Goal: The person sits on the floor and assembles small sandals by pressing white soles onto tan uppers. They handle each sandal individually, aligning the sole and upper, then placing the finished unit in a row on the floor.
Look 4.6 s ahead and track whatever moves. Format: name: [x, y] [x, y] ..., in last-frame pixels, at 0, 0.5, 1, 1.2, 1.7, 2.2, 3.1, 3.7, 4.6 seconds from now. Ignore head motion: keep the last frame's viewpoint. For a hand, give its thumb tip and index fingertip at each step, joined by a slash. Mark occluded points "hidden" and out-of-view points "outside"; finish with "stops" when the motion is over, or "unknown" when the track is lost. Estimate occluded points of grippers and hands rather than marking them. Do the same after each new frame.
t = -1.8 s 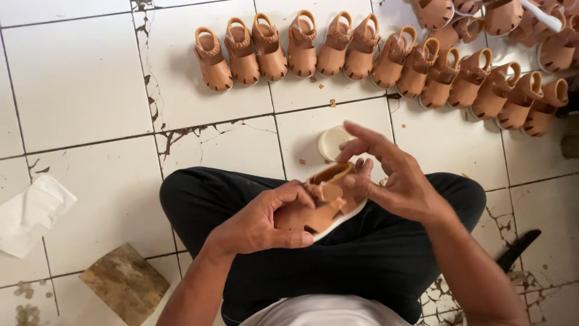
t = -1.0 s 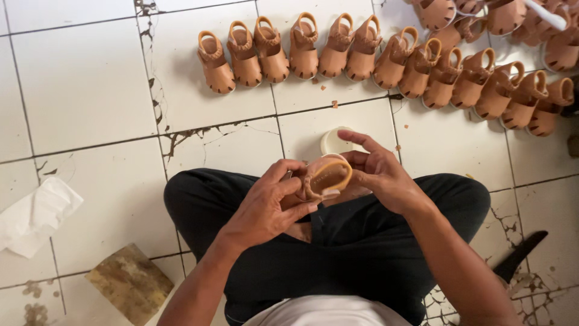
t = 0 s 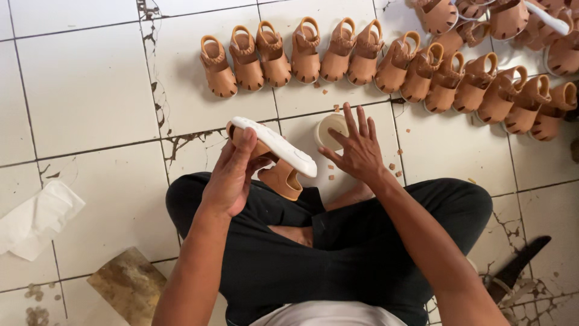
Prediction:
tan sandal with white sole: [273, 158] [268, 160] [277, 173] [278, 174] [281, 174] [271, 169] [280, 167] [298, 175] [303, 180]
left hand: [246, 131]/[264, 129] [239, 134]/[260, 132] [248, 153]/[266, 140] [253, 154]/[268, 141] [256, 155]/[271, 144] [244, 151]/[262, 139] [256, 149]/[272, 140] [266, 153]/[280, 151] [300, 215]/[265, 160]
right hand: [321, 153]/[331, 133] [341, 188]/[335, 174] [315, 212]/[304, 191] [314, 209]/[302, 191] [321, 206]/[309, 194] [336, 187]/[334, 169] [327, 207]/[312, 188] [317, 201]/[322, 177] [328, 150]/[327, 117]

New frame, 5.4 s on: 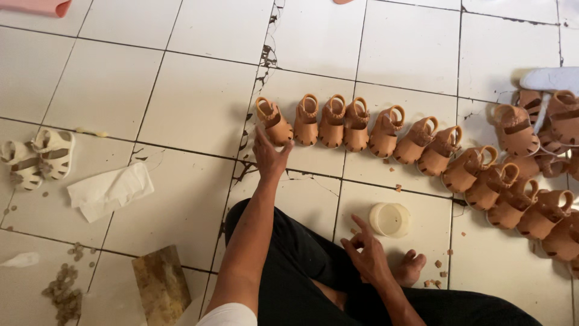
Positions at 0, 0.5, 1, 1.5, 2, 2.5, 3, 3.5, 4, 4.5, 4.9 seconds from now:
tan sandal with white sole: [565, 118] [565, 118] [565, 118] [565, 118] [565, 118] [560, 134] [420, 209] [351, 234] [356, 247] [365, 269] [358, 257]
left hand: [296, 139]/[254, 119] [290, 136]/[262, 113] [304, 157]/[286, 129] [352, 232]/[336, 180] [353, 238]/[347, 178] [350, 240]/[339, 181] [369, 212]/[378, 200] [329, 225]/[352, 223] [371, 289]/[360, 253] [367, 310]/[372, 264] [361, 294]/[368, 246]
right hand: [344, 243]/[355, 215] [340, 244]/[345, 214] [352, 241]/[361, 212] [493, 237]/[541, 221] [562, 149]/outside [556, 149]/outside [414, 249]/[495, 230] [398, 244]/[442, 209] [389, 245]/[406, 207] [375, 231]/[385, 219] [453, 279]/[417, 249]

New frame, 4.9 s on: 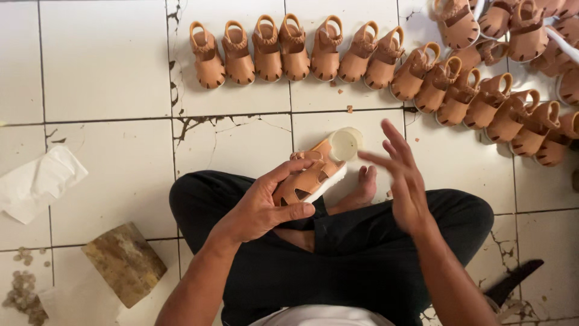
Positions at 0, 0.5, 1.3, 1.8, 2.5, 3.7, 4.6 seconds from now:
tan sandal with white sole: [309, 179] [320, 195] [322, 201] [325, 209] [321, 194] [282, 154] [294, 166]
left hand: [312, 210]/[316, 166] [323, 232]/[333, 187] [327, 240]/[337, 190] [322, 246]/[322, 218] [321, 222]/[316, 206] [256, 137]/[268, 121] [273, 152]/[279, 131]
right hand: [398, 175]/[366, 157] [377, 221]/[346, 177] [370, 234]/[347, 190] [355, 191]/[357, 143] [354, 171]/[347, 145] [336, 165]/[345, 164] [321, 201]/[320, 188]

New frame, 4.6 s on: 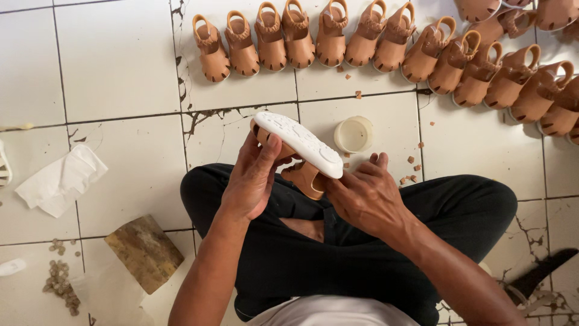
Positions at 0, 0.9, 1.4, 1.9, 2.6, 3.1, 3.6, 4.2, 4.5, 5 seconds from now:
tan sandal with white sole: [299, 154] [287, 148] [289, 148] [295, 151] [316, 156] [324, 164] [224, 105] [182, 62] [183, 57] [183, 57]
left hand: [274, 140]/[283, 119] [259, 133]/[271, 117] [265, 134]/[277, 120] [273, 138]/[282, 124] [322, 184]/[302, 159] [325, 207]/[309, 161] [243, 118]/[201, 101] [203, 83]/[157, 63] [213, 86]/[177, 59] [289, 121]/[278, 98]
right hand: [330, 189]/[328, 176] [349, 161]/[359, 147] [348, 189]/[335, 171] [338, 186]/[328, 171] [344, 144]/[353, 112] [343, 138]/[346, 113] [370, 124]/[385, 101] [352, 138]/[380, 102] [362, 131]/[377, 103] [417, 116]/[433, 93]

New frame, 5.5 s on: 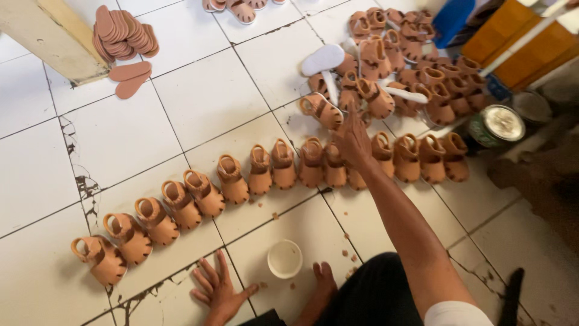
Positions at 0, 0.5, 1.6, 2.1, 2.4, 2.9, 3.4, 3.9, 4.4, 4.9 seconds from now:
tan sandal with white sole: [321, 110] [309, 123] outside [254, 321] outside outside outside outside outside outside
left hand: [262, 284]/[216, 247] [262, 284]/[218, 247] outside outside/[248, 309] outside/[249, 320] outside outside/[270, 321] outside/[270, 323] outside outside/[236, 309]
right hand: [329, 130]/[351, 89] [318, 131]/[335, 111] outside [281, 275]/[283, 246] [285, 272]/[290, 253] outside/[265, 287] [296, 320]/[272, 321] [302, 317]/[274, 325] [304, 320]/outside outside/[288, 286]

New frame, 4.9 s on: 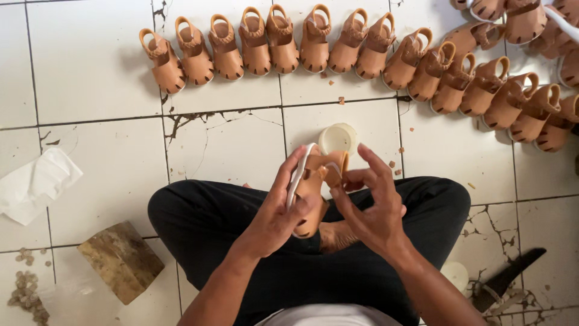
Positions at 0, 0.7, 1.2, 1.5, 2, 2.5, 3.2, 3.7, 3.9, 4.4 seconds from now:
tan sandal with white sole: [314, 188] [313, 199] [296, 163] [275, 157] [271, 143] [279, 145] [290, 158] [284, 155] stops
left hand: [314, 199]/[304, 149] [296, 175]/[308, 158] [293, 187]/[275, 140] [252, 153]/[265, 137] [252, 132]/[259, 132] [264, 141]/[264, 132] [283, 155]/[274, 140] [268, 146]/[271, 143] [270, 149]/[270, 143] [271, 154]/[269, 146]
right hand: [335, 192]/[364, 149] [355, 160]/[366, 121] [332, 166]/[342, 134] [328, 157]/[337, 139] [337, 185]/[335, 170] [312, 163]/[348, 115] [302, 168]/[340, 120] [319, 202]/[314, 180] [317, 196]/[310, 172] [310, 194]/[304, 178]

